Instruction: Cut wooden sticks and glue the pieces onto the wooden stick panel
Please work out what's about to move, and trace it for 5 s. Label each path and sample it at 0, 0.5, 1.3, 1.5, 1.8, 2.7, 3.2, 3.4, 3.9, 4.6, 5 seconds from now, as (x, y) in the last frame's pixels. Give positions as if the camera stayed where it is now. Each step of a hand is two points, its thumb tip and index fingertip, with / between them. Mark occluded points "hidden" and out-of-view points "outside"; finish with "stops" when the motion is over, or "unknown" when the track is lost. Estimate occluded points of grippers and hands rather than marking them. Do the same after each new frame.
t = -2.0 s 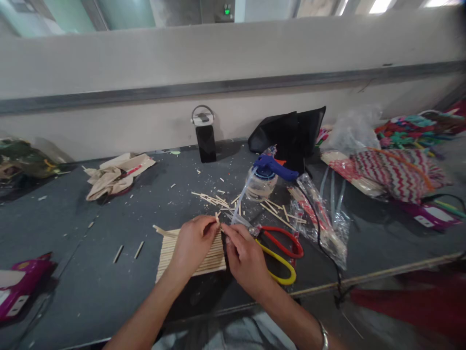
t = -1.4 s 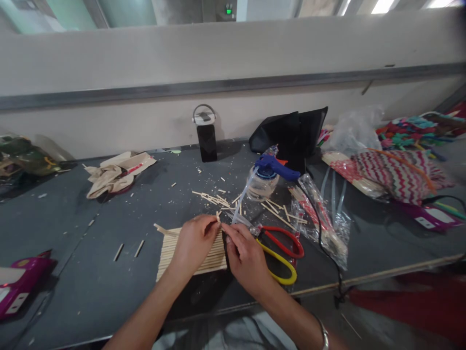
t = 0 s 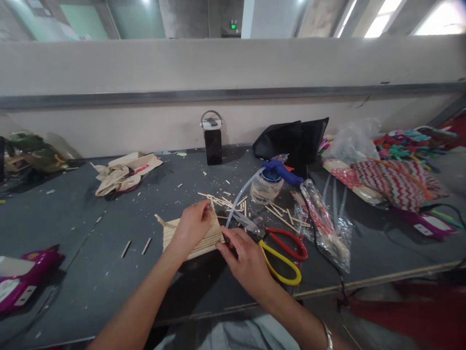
left hand: (205, 212)/(214, 208) (215, 208)/(213, 218) (213, 209)/(213, 220) (212, 210)/(213, 218) (212, 210)/(214, 215) (212, 210)/(214, 215) (213, 209)/(214, 214) (212, 209)/(214, 214) (212, 210)/(215, 215) (206, 213)/(210, 199) (193, 227)/(198, 214)
right hand: (221, 244)/(219, 230) (225, 219)/(216, 206) (223, 221)/(214, 209) (225, 213)/(217, 205) (217, 201)/(211, 197) (213, 202)/(209, 203) (213, 202)/(209, 204) (213, 202)/(209, 204) (214, 201)/(209, 200) (224, 202)/(215, 201) (225, 210)/(216, 211)

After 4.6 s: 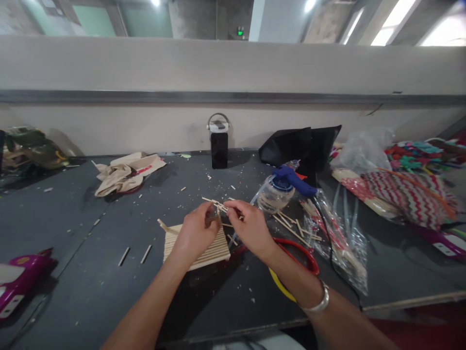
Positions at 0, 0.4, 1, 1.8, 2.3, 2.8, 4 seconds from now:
wooden stick panel: (196, 244) (197, 243) (197, 243) (208, 208) (207, 205) (204, 208) (210, 213)
left hand: (211, 221)/(215, 205) (199, 237)/(205, 223) (176, 249)/(168, 234) (187, 206)/(180, 191) (187, 209)/(174, 188) (185, 212)/(170, 194) (202, 221)/(183, 209)
right hand: (231, 210)/(222, 208) (232, 218)/(222, 219) (232, 224)/(218, 229) (241, 200)/(236, 187) (242, 201)/(238, 184) (238, 208)/(237, 187) (242, 200)/(242, 189)

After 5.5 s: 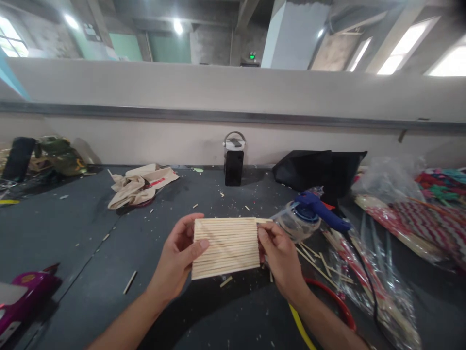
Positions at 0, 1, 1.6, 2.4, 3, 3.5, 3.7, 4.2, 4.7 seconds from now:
wooden stick panel: (226, 247) (190, 314) (189, 327) (191, 327) (188, 317) (189, 317) (188, 319) (191, 324) (189, 326)
left hand: (209, 239)/(201, 218) (180, 278)/(176, 266) (225, 328)/(228, 318) (239, 316)/(233, 314) (237, 310)/(235, 323) (238, 309)/(234, 326) (240, 311)/(235, 327) (235, 310)/(232, 325) (238, 317)/(231, 321)
right hand: (258, 227)/(255, 231) (239, 278)/(230, 277) (245, 317)/(239, 315) (237, 321)/(237, 316) (233, 315)/(238, 317) (234, 315)/(240, 318) (234, 317)/(241, 318) (243, 325)/(233, 312) (246, 295)/(247, 287)

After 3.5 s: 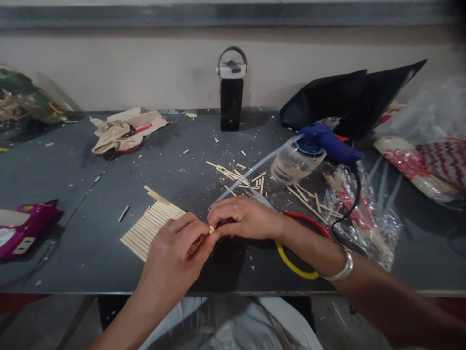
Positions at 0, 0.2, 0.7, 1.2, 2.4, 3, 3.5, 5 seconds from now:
wooden stick panel: (164, 236) (164, 237) (167, 241) (166, 243) (164, 240) (164, 240) (160, 244) (196, 225)
left hand: (214, 232)/(210, 244) (215, 233)/(210, 245) (212, 233)/(207, 244) (215, 238)/(207, 240) (212, 232)/(206, 246) (213, 231)/(206, 246) (199, 256)/(193, 243) (171, 226)/(164, 203)
right hand: (210, 237)/(216, 239) (211, 238)/(217, 238) (219, 244)/(210, 235) (221, 220)/(224, 215) (211, 236)/(212, 233) (211, 234)/(213, 235) (228, 219)/(239, 221) (229, 221)/(223, 204)

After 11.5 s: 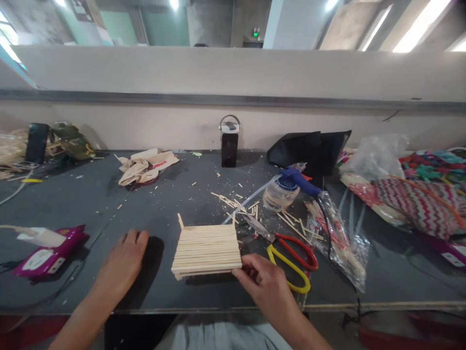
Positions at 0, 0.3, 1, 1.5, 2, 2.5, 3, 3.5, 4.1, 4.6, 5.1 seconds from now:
wooden stick panel: (208, 249) (205, 233) (200, 199) (202, 199) (201, 201) (200, 203) stops
blue hot glue gun: (299, 181) (299, 181) (299, 181) (299, 181) (299, 181) (299, 181) (299, 181) (299, 181) (298, 180) (298, 174) (298, 170)
clear ruler with red label: hidden (205, 256) (205, 256) (205, 256) (205, 256) (205, 256) (205, 256) (213, 257) (215, 252) stops
left hand: (131, 251)/(147, 243) (131, 240)/(139, 223) (160, 199)/(162, 188) (177, 196)/(174, 204) (185, 201)/(175, 210) (183, 203)/(173, 211) (183, 204)/(171, 211) (182, 203)/(171, 211) (172, 195)/(158, 205) (176, 196)/(161, 208) (176, 199)/(161, 209)
right hand: (238, 266)/(238, 272) (235, 249)/(235, 255) (223, 210)/(221, 211) (225, 212)/(224, 214) (226, 212)/(225, 214) (226, 213)/(226, 218) (227, 210)/(226, 217) (236, 219)/(237, 228) (245, 221)/(244, 229) unknown

